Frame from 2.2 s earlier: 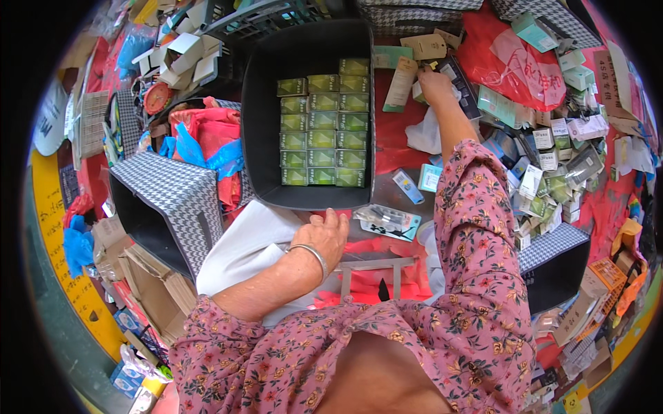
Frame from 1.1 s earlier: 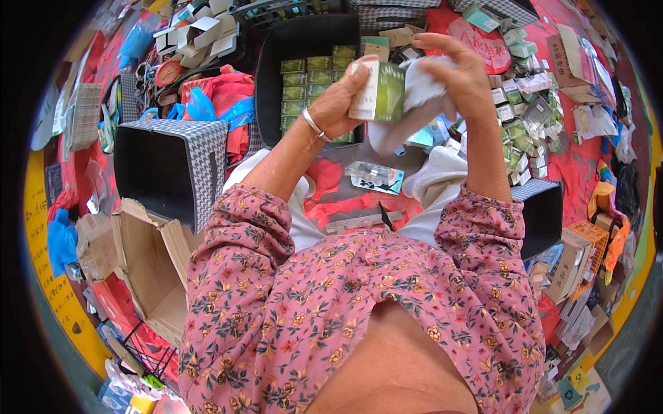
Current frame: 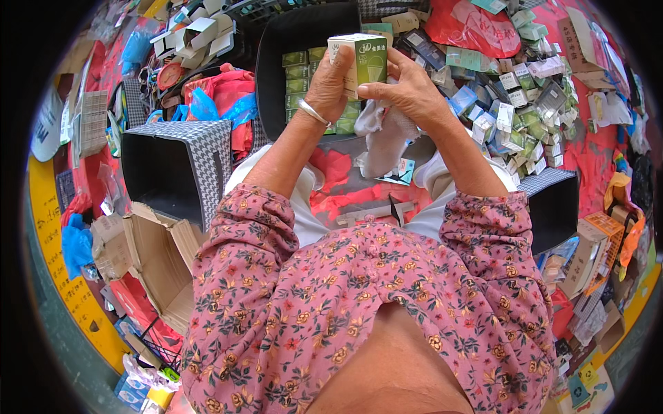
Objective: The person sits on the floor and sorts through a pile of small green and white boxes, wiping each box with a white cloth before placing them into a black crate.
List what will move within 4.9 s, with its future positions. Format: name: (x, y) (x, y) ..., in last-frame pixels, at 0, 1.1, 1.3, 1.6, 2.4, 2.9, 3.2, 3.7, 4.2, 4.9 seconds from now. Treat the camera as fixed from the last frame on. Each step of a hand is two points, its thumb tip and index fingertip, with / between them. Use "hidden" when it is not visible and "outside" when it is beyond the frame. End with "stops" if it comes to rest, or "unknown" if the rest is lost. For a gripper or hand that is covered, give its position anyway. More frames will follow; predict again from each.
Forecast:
white cloth: (385, 137) (372, 116) (401, 92) (413, 105) (377, 128) (353, 105) (357, 100) (367, 59) (355, 73) (374, 50)
green and white box: (359, 65) (352, 86) (364, 88) (376, 102) (338, 73) (337, 50) (339, 44) (326, 32) (322, 43) (319, 47)
left hand: (340, 46)/(364, 43) (334, 52)/(373, 56) (355, 66)/(377, 68) (371, 93)/(376, 74) (318, 53)/(337, 54) (302, 51)/(328, 47) (317, 67)/(334, 66) (346, 111)/(358, 113) (341, 108)/(353, 111) (348, 107)/(358, 110)
right hand: (361, 90)/(365, 57) (370, 53)/(373, 39) (424, 19)/(418, 17) (385, 50)/(383, 42) (341, 98)/(357, 81) (356, 57)/(343, 60) (346, 54)/(346, 56) (333, 39)/(338, 30) (327, 40)/(323, 35) (325, 45)/(323, 41)

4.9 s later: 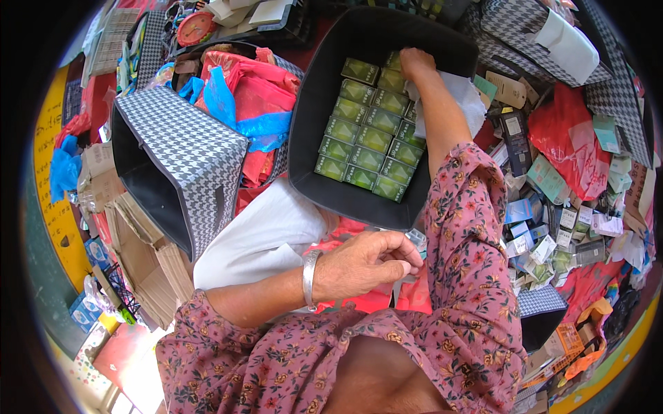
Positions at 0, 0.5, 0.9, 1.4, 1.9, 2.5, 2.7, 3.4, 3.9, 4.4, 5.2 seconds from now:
white cloth: (460, 101) (436, 114) (418, 137) (451, 275) (510, 257) (476, 260) (485, 258) (484, 243) (521, 248) (482, 233) (441, 291)
green and white box: hidden hidden hidden hidden hidden hidden hidden hidden (542, 237) (494, 212) (490, 229)
turquoise box: (467, 215) (467, 215) (467, 215) (467, 215) (467, 215) (467, 215) (467, 215) (440, 218) stops
left hand: (408, 265)/(417, 263) (410, 272)/(418, 269) (403, 230)/(401, 182) (432, 237)/(436, 200) (447, 239)/(454, 217) (452, 250)/(457, 239) (454, 261)/(458, 251) (458, 273)/(456, 261) (460, 276)/(457, 264) (463, 280)/(460, 268) (498, 240)/(491, 207)
right hand: (406, 65)/(406, 57) (412, 60)/(412, 55) (403, 91)/(407, 99) (462, 264)/(454, 261) (536, 242)/(535, 242) (484, 242)/(485, 238) (491, 239)/(500, 223) (498, 233)/(495, 230) (530, 242)/(536, 251) (489, 230)/(497, 228) (467, 275)/(493, 244)

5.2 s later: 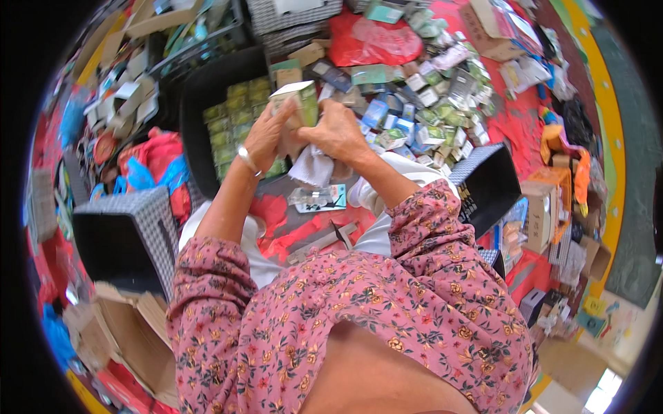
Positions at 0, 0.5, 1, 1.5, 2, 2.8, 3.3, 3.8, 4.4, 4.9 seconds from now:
white cloth: (311, 166) (324, 146) (300, 167) (286, 124) (328, 107) (302, 153) (293, 155) (328, 114) (293, 107) (329, 93)
green and white box: (294, 106) (320, 108) (273, 117) (266, 112) (277, 117) (275, 107) (264, 106) (258, 106) (301, 138) (308, 133)
left hand: (291, 100)/(296, 102) (309, 139)/(282, 115) (267, 114)/(270, 98) (251, 104)/(279, 97) (258, 105)/(280, 102) (248, 101)/(280, 95) (245, 102)/(263, 94) (248, 98)/(265, 95) (308, 138)/(299, 113) (304, 140)/(296, 111)
right hand: (302, 134)/(318, 117) (327, 128)/(337, 102) (303, 150)/(306, 123) (306, 97)/(305, 91) (327, 74)/(329, 78) (291, 104)/(279, 108) (284, 99)/(272, 107) (340, 71)/(335, 76) (288, 99)/(291, 87) (317, 81)/(318, 83)

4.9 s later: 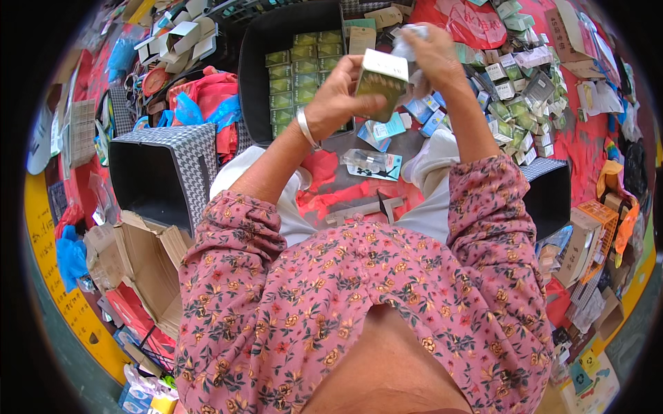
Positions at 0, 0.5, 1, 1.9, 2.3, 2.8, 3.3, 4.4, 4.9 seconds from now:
white cloth: (409, 50) (342, 62) (407, 62) (358, 81) (390, 107) (340, 72) (311, 64) (296, 73) (466, 125)
green and white box: (381, 85) (344, 86) (338, 70) (330, 66) (339, 58) (298, 32) (271, 42) (275, 49) (275, 49)
left hand: (377, 91)/(370, 60) (339, 55)/(351, 65) (311, 59)/(342, 57) (327, 55)/(309, 61) (354, 74)/(318, 68) (370, 140)/(368, 123) (339, 180)/(340, 160) (336, 175)/(332, 159) (348, 144)/(346, 132)
right hand: (397, 33)/(398, 37) (344, 60)/(346, 47) (420, 26)/(415, 30) (332, 94)/(355, 60) (357, 70)/(368, 51) (312, 39)/(318, 20) (284, 44)/(282, 31) (291, 58)/(302, 60) (458, 93)/(457, 95)

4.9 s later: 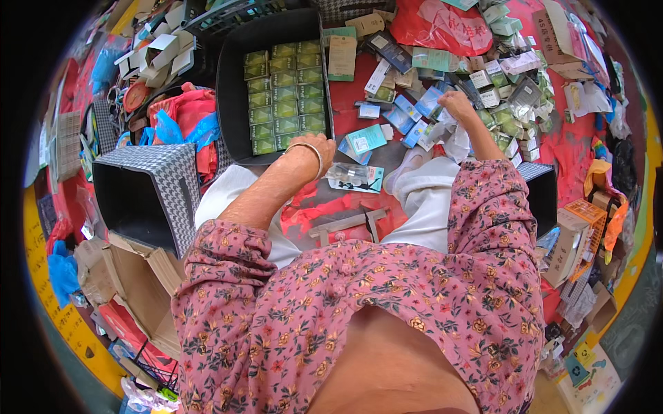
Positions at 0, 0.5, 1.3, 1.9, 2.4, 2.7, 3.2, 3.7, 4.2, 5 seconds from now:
white cloth: (448, 135) (425, 140) (398, 130) (403, 133) (415, 126) (436, 127) (387, 127) (371, 115) (365, 113) (327, 93)
green and white box: (383, 95) (383, 95) (383, 95) (369, 89) (397, 84) (388, 95) (261, 156) (210, 153) (252, 146) (270, 147)
left hand: (326, 162)/(324, 149) (320, 171)/(321, 160) (327, 176)/(327, 167) (329, 175)/(327, 164) (329, 173)/(329, 160) (351, 129)/(340, 101) (339, 99)/(359, 94) (340, 115)/(315, 44) (332, 93)/(334, 63) (338, 103)/(323, 72)
right hand: (440, 102)/(439, 104) (409, 110)/(406, 110) (377, 110)/(383, 93) (379, 107)/(387, 101) (414, 101)/(411, 94) (434, 106)/(422, 87) (373, 77)/(362, 58) (350, 97)/(346, 64) (338, 86)/(339, 66) (323, 65)/(319, 56)

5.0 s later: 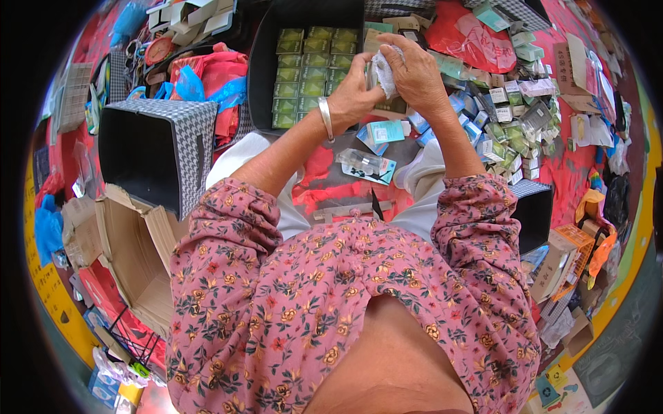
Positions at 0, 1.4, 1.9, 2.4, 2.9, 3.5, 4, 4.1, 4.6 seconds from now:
white cloth: (383, 75) (416, 76) (420, 74) (414, 76) (368, 100) (365, 97) (373, 102) (369, 104) (356, 116)
green and white box: (381, 88) (393, 60) (365, 67) (357, 58) (334, 54) (338, 64) (300, 111) (298, 115) (295, 123)
left hand: (389, 86)/(378, 56) (367, 45)/(392, 46) (340, 34)/(384, 44) (325, 28)/(365, 28) (307, 18)/(338, 11) (198, 46)/(204, 41) (206, 50)/(209, 44) (208, 50)/(211, 44) (225, 50)/(225, 44)
right hand: (387, 48)/(382, 40) (404, 61)/(417, 51) (419, 51)/(427, 41) (420, 40)/(420, 30) (341, 65)/(358, 42) (347, 80)/(361, 60) (312, 119)/(318, 106) (310, 122)/(314, 109) (301, 116)/(311, 109)

